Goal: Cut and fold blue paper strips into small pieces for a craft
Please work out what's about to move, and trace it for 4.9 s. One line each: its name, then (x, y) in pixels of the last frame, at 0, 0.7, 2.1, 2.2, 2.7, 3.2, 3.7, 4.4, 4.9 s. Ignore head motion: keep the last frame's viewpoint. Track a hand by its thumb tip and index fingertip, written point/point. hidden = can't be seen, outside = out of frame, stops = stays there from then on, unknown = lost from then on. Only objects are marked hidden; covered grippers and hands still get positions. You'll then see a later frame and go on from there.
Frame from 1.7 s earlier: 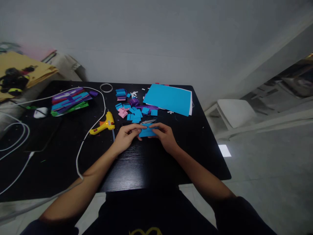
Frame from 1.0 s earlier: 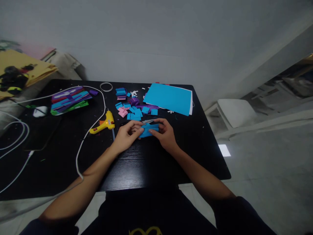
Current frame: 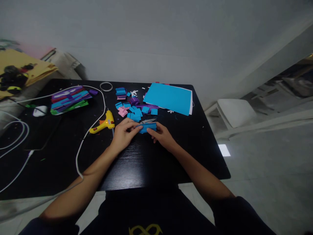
left hand: (142, 127)/(141, 127) (140, 128)/(142, 125) (143, 129)/(140, 128) (143, 128)/(139, 126) (148, 135)/(144, 127) (146, 131)/(145, 132) (146, 130)/(142, 127) (145, 132)/(144, 130) (143, 131)/(146, 133)
right hand: (146, 130)/(148, 127) (147, 133)/(149, 122) (149, 128)/(150, 128) (149, 128)/(153, 128) (152, 126)/(160, 122) (148, 130)/(150, 127) (147, 132)/(152, 128) (148, 132)/(151, 129) (149, 131)/(149, 130)

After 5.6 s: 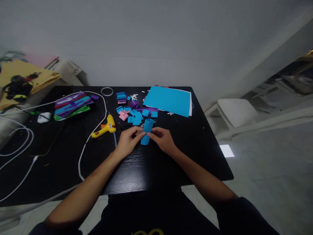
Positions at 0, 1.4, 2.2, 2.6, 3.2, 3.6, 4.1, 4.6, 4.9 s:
left hand: (146, 134)/(145, 133) (146, 135)/(146, 131) (145, 135)/(144, 131) (145, 135)/(145, 133) (146, 133)/(142, 129) (148, 135)/(140, 124) (148, 137)/(146, 133) stops
right hand: (147, 134)/(148, 132) (148, 135)/(147, 131) (150, 135)/(149, 129) (149, 136)/(148, 132) (148, 133)/(153, 130) (148, 134)/(151, 130) (149, 133)/(150, 126) (148, 133)/(149, 131) (148, 134)/(148, 132)

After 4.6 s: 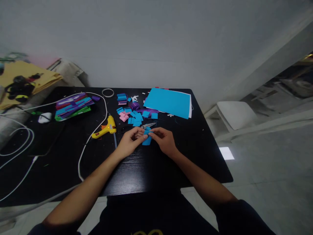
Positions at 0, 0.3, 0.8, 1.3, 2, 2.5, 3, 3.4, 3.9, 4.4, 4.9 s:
left hand: (148, 136)/(146, 134) (146, 134)/(145, 135) (146, 134)/(145, 136) (146, 134)/(145, 136) (146, 133)/(145, 136) (148, 133)/(144, 137) (150, 135)/(147, 137) (146, 133)/(145, 134) (148, 135)/(145, 133) (149, 138)/(149, 137) (152, 146)/(154, 146)

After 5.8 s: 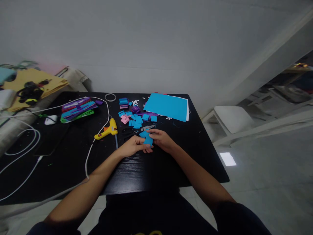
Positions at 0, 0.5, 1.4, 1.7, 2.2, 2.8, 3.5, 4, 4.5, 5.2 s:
blue paper strip: (147, 138) (146, 132) (151, 126) (153, 123) (157, 122) (154, 123) (148, 129) (146, 132) (146, 135) (145, 131)
black-handled scissors: (142, 129) (142, 129) (142, 129) (140, 128) (140, 118) (138, 119) (136, 124) (138, 125) stops
left hand: (151, 146)/(152, 149) (143, 130)/(141, 134) (134, 136)/(133, 133) (134, 135)/(132, 133) (135, 130)/(132, 127) (140, 133)/(137, 132) (145, 142)/(142, 134) unknown
right hand: (148, 135)/(146, 132) (151, 133)/(150, 127) (152, 132)/(156, 127) (154, 131)/(160, 128) (156, 127)/(162, 126) (154, 130)/(157, 125) (147, 137)/(149, 131) (147, 138)/(148, 132) (148, 137)/(148, 131) (146, 138)/(147, 134)

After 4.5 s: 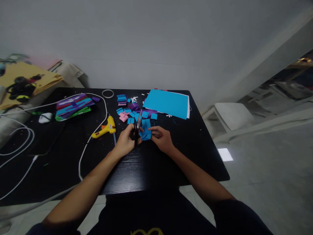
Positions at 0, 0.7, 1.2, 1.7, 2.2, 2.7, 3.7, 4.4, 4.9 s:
blue paper strip: (146, 133) (144, 129) (143, 130) (145, 130) (145, 131) (143, 129) (146, 131) (153, 126) (160, 121)
black-handled scissors: (138, 125) (139, 123) (136, 122) (137, 123) (139, 122) (132, 118) (134, 122) (136, 119) (142, 128)
left hand: (145, 140)/(139, 132) (143, 139)/(139, 133) (144, 138)/(137, 133) (144, 138)/(138, 133) (144, 138)/(138, 134) (145, 136)/(139, 132) (147, 136)/(140, 133) (142, 132)/(136, 134) (137, 139)/(130, 140)
right hand: (148, 136)/(147, 129) (145, 137)/(146, 132) (145, 138)/(146, 131) (145, 137)/(147, 135) (146, 137)/(147, 135) (145, 136)/(147, 135) (146, 134)/(147, 134) (153, 126)/(153, 126) (160, 122)/(160, 119)

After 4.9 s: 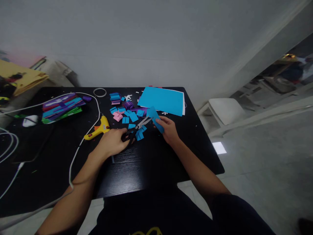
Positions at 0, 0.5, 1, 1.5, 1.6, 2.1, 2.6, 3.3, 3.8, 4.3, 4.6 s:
blue paper strip: (156, 119) (150, 121) (151, 123) (154, 129) (149, 130) (153, 117) (151, 117) (149, 119) stops
black-handled scissors: (137, 127) (140, 129) (140, 129) (136, 124) (134, 122) (131, 121) (140, 128) stops
left hand: (133, 139)/(125, 140) (133, 140)/(129, 140) (134, 140)/(130, 141) (135, 135)/(127, 142) (135, 134)/(126, 140) (134, 133)/(126, 135) (137, 139)/(129, 139) (137, 139)/(130, 141) stops
right hand: (155, 120)/(155, 117) (152, 123)/(152, 121) (153, 123)/(153, 121) (151, 124)/(153, 122) (150, 126)/(154, 122) (155, 119)/(155, 119) (154, 121)/(156, 119) stops

